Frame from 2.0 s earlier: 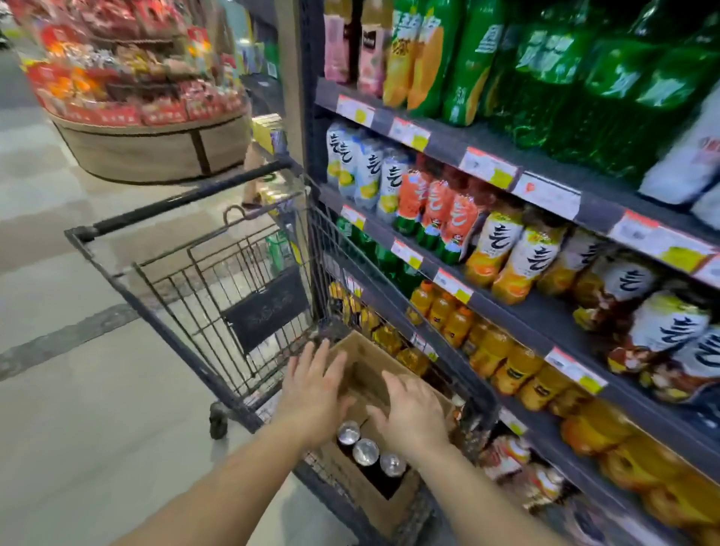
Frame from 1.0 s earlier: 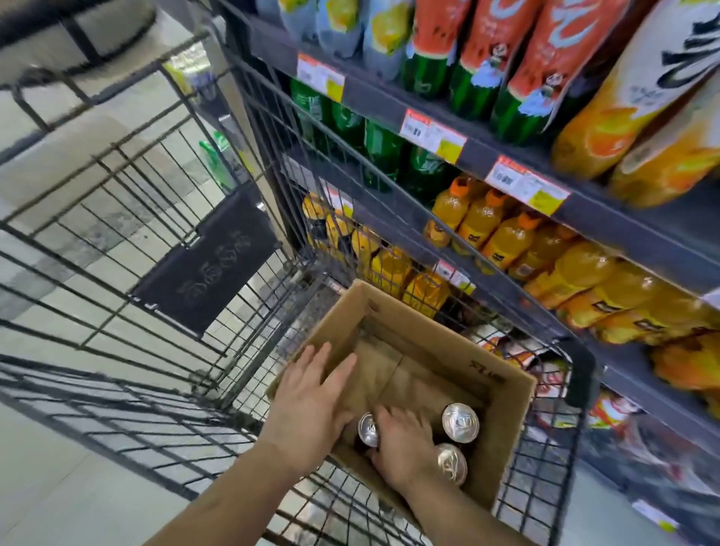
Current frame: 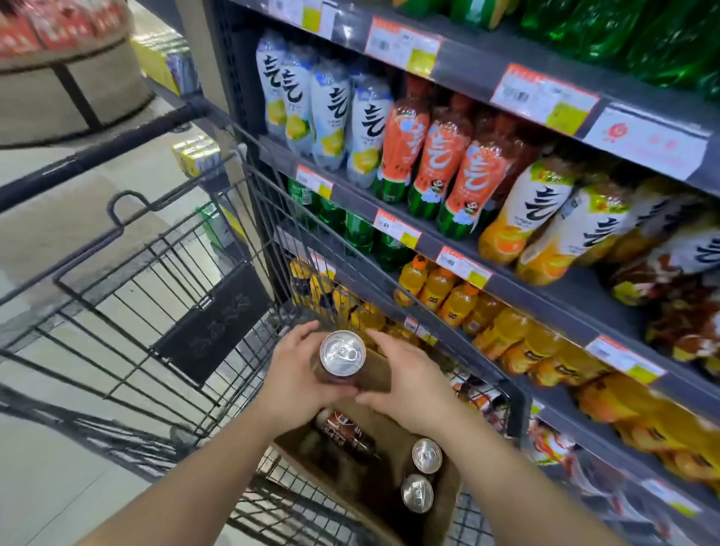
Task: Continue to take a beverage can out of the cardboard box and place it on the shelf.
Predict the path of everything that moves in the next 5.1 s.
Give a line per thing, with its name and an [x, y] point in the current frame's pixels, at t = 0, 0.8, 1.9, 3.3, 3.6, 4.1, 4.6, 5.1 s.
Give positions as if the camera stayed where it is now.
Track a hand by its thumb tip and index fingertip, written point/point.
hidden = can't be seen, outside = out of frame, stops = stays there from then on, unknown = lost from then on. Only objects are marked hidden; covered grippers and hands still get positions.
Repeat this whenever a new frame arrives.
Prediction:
blue-rimmed cream and brown Pepsi can: [341, 360] [302, 379] [476, 335] hidden hidden hidden hidden hidden
black-rimmed Pepsi zero sugar can: [345, 432] [333, 430] [533, 359] hidden hidden hidden hidden hidden
left hand: [359, 391]/[341, 336] [326, 410]/[304, 354] [517, 374]/[486, 304] unknown
right hand: [354, 394]/[366, 325] [337, 452]/[349, 424] [496, 396]/[540, 350] unknown

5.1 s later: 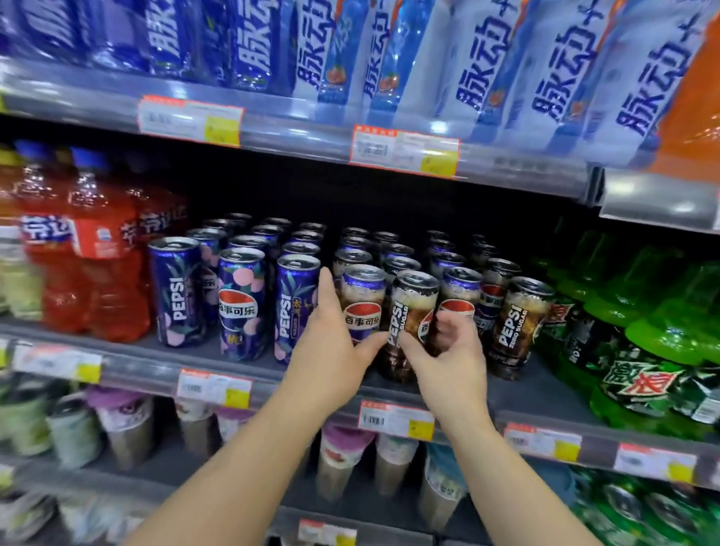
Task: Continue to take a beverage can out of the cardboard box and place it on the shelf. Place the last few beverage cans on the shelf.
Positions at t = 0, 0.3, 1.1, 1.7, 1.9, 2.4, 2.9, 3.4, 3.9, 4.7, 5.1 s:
left hand: [388, 329]/[324, 257] [236, 341]/[180, 267] unknown
right hand: [399, 333]/[433, 311] [267, 337]/[278, 311] unknown

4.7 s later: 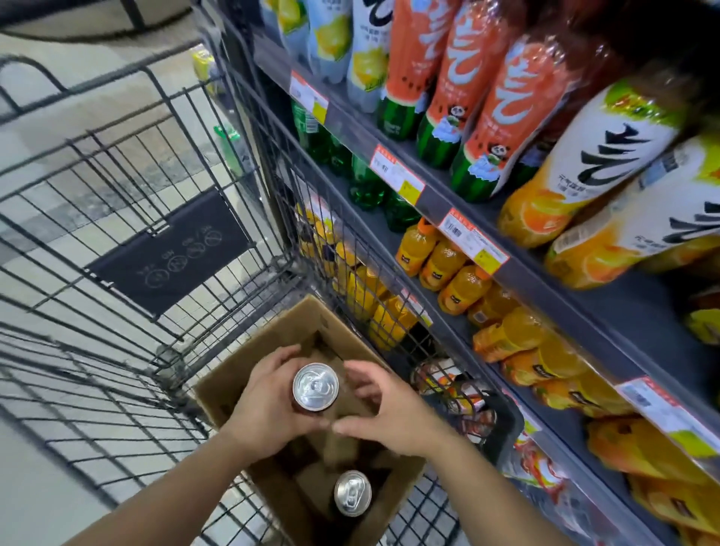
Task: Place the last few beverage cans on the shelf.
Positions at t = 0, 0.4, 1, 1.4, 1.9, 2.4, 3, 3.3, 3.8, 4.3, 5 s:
blue-rimmed cream and brown Pepsi can: [315, 391] [280, 383] [292, 386] [292, 386] [349, 454] outside hidden hidden hidden hidden hidden
black-rimmed Pepsi zero sugar can: [352, 495] [349, 494] [346, 498] [346, 488] [294, 363] [457, 358] hidden hidden hidden hidden hidden
left hand: [337, 428]/[321, 366] [305, 423]/[292, 363] [310, 424]/[301, 366] [307, 424]/[299, 364] [311, 411]/[307, 342] [475, 439]/[491, 328] unknown
right hand: [331, 432]/[341, 363] [362, 519]/[329, 476] [352, 525]/[336, 474] [349, 519]/[336, 471] [343, 486]/[340, 432] outside/[491, 453] unknown

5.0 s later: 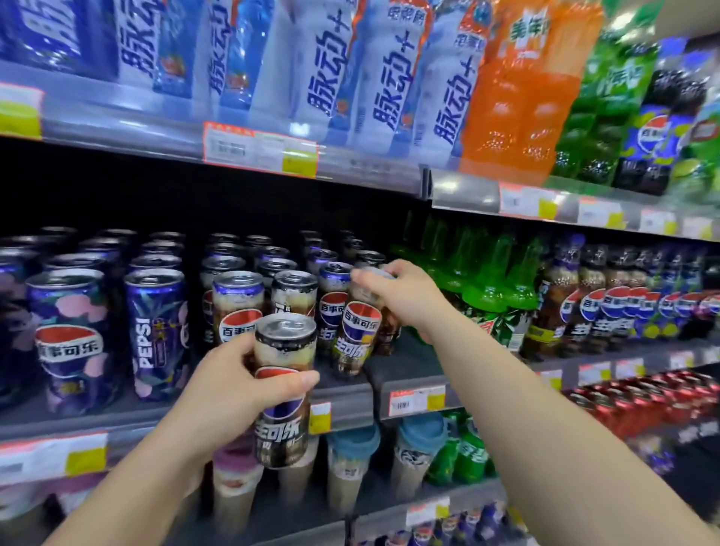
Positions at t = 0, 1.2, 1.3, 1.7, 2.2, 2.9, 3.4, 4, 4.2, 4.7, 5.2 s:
black-rimmed Pepsi zero sugar can: [295, 299] [295, 299] [295, 299] [295, 299] [295, 299] [295, 299] [295, 299] [295, 299] [295, 299] [295, 299] [296, 318]
blue-rimmed cream and brown Pepsi can: [360, 323] [378, 314] [378, 314] [394, 313] [394, 313] [394, 313] [394, 313] [360, 322] [357, 320] [349, 322] [345, 338]
black-rimmed Pepsi zero sugar can: [283, 390] [335, 402] [340, 401] [363, 395] [353, 403] [438, 325] [406, 324] [396, 323] stops
black-rimmed Pepsi zero sugar can: [388, 326] [388, 326] [388, 326] [387, 309] [377, 309] [377, 272] [377, 272] [377, 272] [377, 272] [377, 272] hidden
left hand: [316, 383]/[299, 354] [355, 394]/[329, 371] [358, 393]/[335, 369] [378, 391]/[357, 361] [374, 396]/[347, 368] [459, 321]/[423, 286] [376, 339]/[352, 317] [358, 355]/[323, 337] [365, 353]/[333, 343] [359, 365]/[333, 345] [332, 367]/[308, 338]
right hand: [352, 269]/[373, 281] [334, 368]/[339, 344] [332, 369]/[338, 345] [386, 340]/[394, 309] [371, 359]/[376, 325] [414, 366]/[411, 335] [389, 365]/[391, 332] [381, 362]/[385, 332] [383, 364]/[395, 329] [404, 263]/[414, 251] [294, 289]/[274, 258]

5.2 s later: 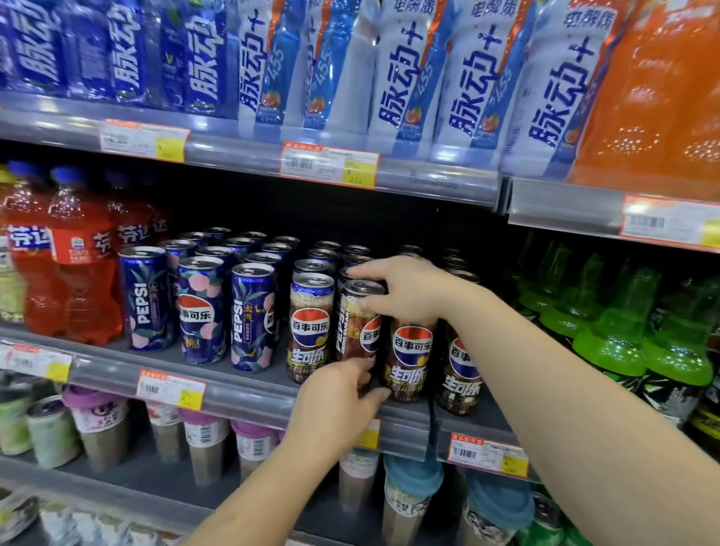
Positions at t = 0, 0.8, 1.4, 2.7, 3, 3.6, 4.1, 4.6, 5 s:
blue-rimmed cream and brown Pepsi can: [309, 326] [309, 323] [305, 323] [305, 322] [299, 344] stops
black-rimmed Pepsi zero sugar can: [360, 326] [363, 337] [357, 334] [354, 333] [346, 355] stops
blue Pepsi can with pink peaches: [253, 316] [253, 316] [253, 316] [253, 316] [252, 314] [260, 317] [261, 316] [244, 317] [238, 315]
left hand: [387, 385]/[371, 349] [319, 356]/[285, 331] [315, 356]/[298, 334] [317, 360]/[295, 332] [240, 337]/[219, 318] [215, 343]/[190, 315] [211, 338]/[183, 305] [210, 340]/[185, 304] [170, 319]/[109, 290]
right hand: [356, 297]/[347, 266] [351, 298]/[372, 287] [345, 304]/[351, 268] [330, 300]/[338, 262] [245, 274]/[244, 240] [225, 281]/[268, 271] [236, 278]/[253, 259] [211, 285]/[260, 271] [208, 286]/[257, 273]

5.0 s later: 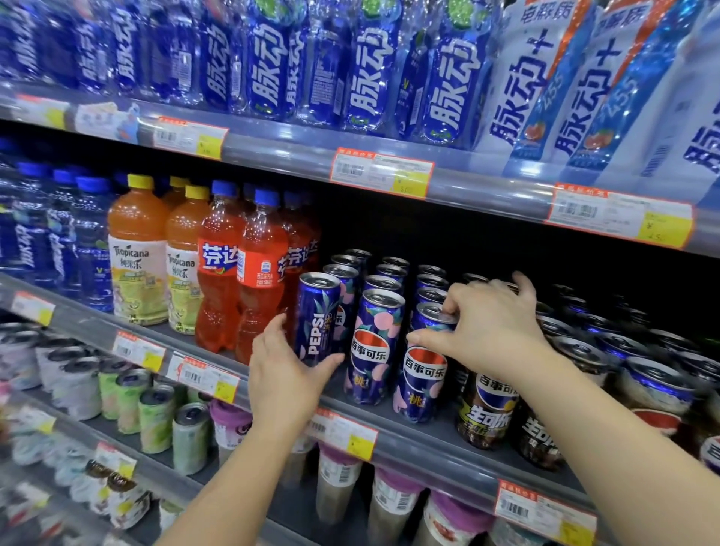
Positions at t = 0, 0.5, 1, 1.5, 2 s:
left hand: [340, 354]/[281, 314] [339, 361]/[294, 309] [339, 362]/[296, 306] [331, 353]/[295, 297] [327, 353]/[303, 302]
right hand: [403, 329]/[446, 317] [370, 315]/[386, 277] [375, 307]/[378, 289] [375, 307]/[379, 288] [378, 308]/[384, 279]

